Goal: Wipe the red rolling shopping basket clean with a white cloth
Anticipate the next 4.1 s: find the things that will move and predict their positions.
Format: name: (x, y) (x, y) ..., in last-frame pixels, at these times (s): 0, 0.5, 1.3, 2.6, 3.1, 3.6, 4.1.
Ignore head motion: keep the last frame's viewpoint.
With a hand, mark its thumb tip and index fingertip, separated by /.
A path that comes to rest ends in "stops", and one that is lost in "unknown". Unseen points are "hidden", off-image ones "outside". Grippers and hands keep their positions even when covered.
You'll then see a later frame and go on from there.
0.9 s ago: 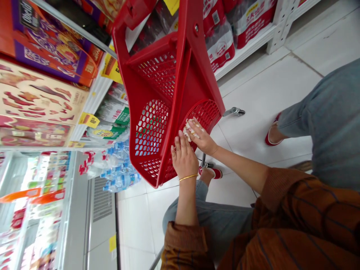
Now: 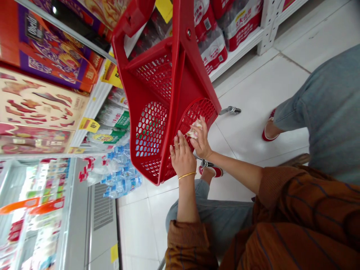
red rolling shopping basket: (170, 99) (167, 101) (166, 104) (182, 90) (194, 83) (199, 80) (199, 80)
white cloth: (194, 130) (189, 128) (199, 134) (213, 123) (219, 110) (218, 108) (221, 114)
left hand: (187, 148)/(182, 133) (181, 150)/(181, 134) (183, 149)/(185, 134) (194, 160)/(204, 141) (209, 150)/(213, 137) (214, 144)/(218, 138) (211, 145)/(214, 139)
right hand: (191, 139)/(190, 125) (188, 134)/(185, 122) (197, 139)/(196, 129) (209, 126)/(208, 117) (219, 114)/(218, 101) (215, 117)/(211, 104) (222, 121)/(214, 114)

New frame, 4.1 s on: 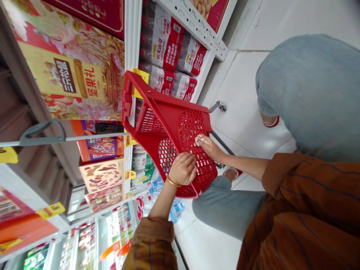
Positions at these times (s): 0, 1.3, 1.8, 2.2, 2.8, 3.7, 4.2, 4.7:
white cloth: (199, 140) (197, 146) (206, 145) (196, 148) (205, 146) (204, 154) (207, 163) (200, 148)
left hand: (196, 169)/(199, 163) (197, 173)/(199, 163) (209, 179)/(208, 165) (209, 180)/(205, 166) (209, 180)/(206, 166) (207, 177)/(206, 167) (207, 178)/(205, 169) (204, 180)/(203, 169)
right hand: (201, 145)/(195, 141) (199, 154)/(193, 150) (207, 151)/(201, 146) (197, 158)/(189, 152) (207, 153)/(201, 147) (207, 163)/(200, 155) (209, 171)/(201, 165) (198, 156)/(193, 146)

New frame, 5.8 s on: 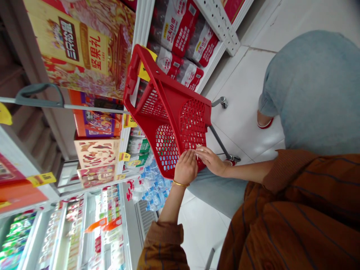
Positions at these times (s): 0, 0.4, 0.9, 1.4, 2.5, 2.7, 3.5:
white cloth: (199, 150) (194, 138) (195, 151) (197, 162) (192, 152) (195, 159) (188, 146)
left hand: (196, 163)/(197, 154) (195, 162)/(197, 153) (194, 164)/(195, 155) (193, 168)/(195, 158) (191, 166)/(191, 156) stops
right hand: (200, 156)/(192, 151) (193, 144)/(188, 135) (197, 160)/(190, 150) (199, 172)/(190, 164) (195, 163)/(187, 153) (196, 168)/(187, 160) (191, 155)/(183, 145)

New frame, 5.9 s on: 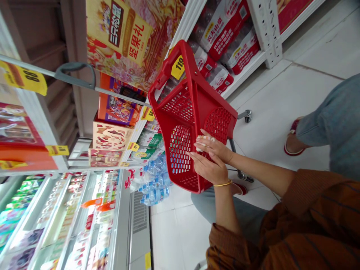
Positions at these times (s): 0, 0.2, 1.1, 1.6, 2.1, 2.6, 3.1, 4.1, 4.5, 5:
red rolling shopping basket: (190, 121) (189, 123) (185, 142) (182, 149) (182, 150) (181, 149) (179, 152) (180, 155) (178, 153) (175, 156)
white cloth: (202, 143) (200, 137) (194, 155) (195, 160) (196, 154) (195, 146) (191, 158) (195, 150) (193, 143) (189, 154)
left hand: (209, 154)/(191, 151) (209, 153)/(195, 148) (197, 176)/(192, 168) (195, 173)/(186, 162) (202, 167)/(192, 158) (199, 167)/(191, 160) (190, 172)/(187, 165) (202, 162)/(191, 152) (200, 161)/(192, 152) (190, 163)/(188, 156)
right hand: (203, 147)/(193, 144) (202, 141)/(192, 140) (198, 163)/(189, 161) (200, 168)/(190, 166) (202, 152)/(192, 153) (200, 144)/(193, 145) (195, 159)/(188, 156) (201, 149)/(194, 149) (202, 140)/(193, 141) (196, 155)/(189, 151)

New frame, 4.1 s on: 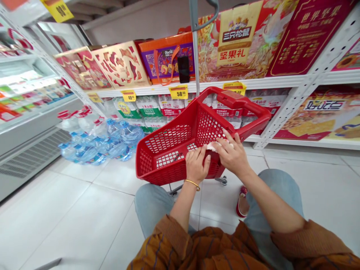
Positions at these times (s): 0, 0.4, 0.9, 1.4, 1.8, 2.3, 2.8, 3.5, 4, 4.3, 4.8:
red rolling shopping basket: (196, 140) (196, 138) (195, 137) (198, 136) (195, 137) (195, 139) (195, 138) (191, 141) stops
white cloth: (213, 146) (218, 141) (209, 144) (224, 139) (237, 134) (236, 135) (254, 125) (234, 135) (245, 122) (252, 117) (234, 133)
left hand: (209, 157)/(206, 145) (208, 156)/(206, 145) (204, 151)/(202, 146) (220, 148)/(215, 132) (225, 148)/(220, 134) (223, 149)/(220, 137) (222, 149)/(220, 137) (227, 144)/(227, 132) (226, 143)/(227, 133) (225, 143)/(226, 134) (225, 143)/(226, 137)
right hand: (219, 149)/(213, 145) (226, 145)/(219, 140) (214, 149)/(210, 143) (226, 142)/(222, 135) (237, 137)/(228, 131) (233, 139)/(227, 134) (249, 128)/(241, 125) (230, 137)/(224, 132) (244, 125)/(241, 120) (250, 116)/(250, 117) (231, 145)/(226, 136)

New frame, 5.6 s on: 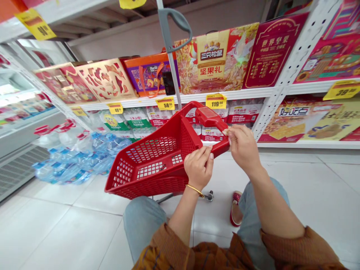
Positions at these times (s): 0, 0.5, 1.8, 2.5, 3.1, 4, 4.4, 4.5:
white cloth: (227, 133) (225, 134) (217, 159) (198, 164) (201, 163) (203, 166) (210, 159) (210, 155)
left hand: (212, 155)/(213, 147) (212, 157)/(213, 149) (193, 170)/(199, 167) (197, 175)/(202, 166) (190, 172)/(195, 165) stops
right hand: (229, 133)/(224, 133) (224, 139)/(222, 141) (212, 167)/(210, 167) (204, 169)/(197, 157) (199, 173)/(196, 156) (196, 170)/(191, 168) (202, 161)/(198, 159) (205, 157)/(202, 154)

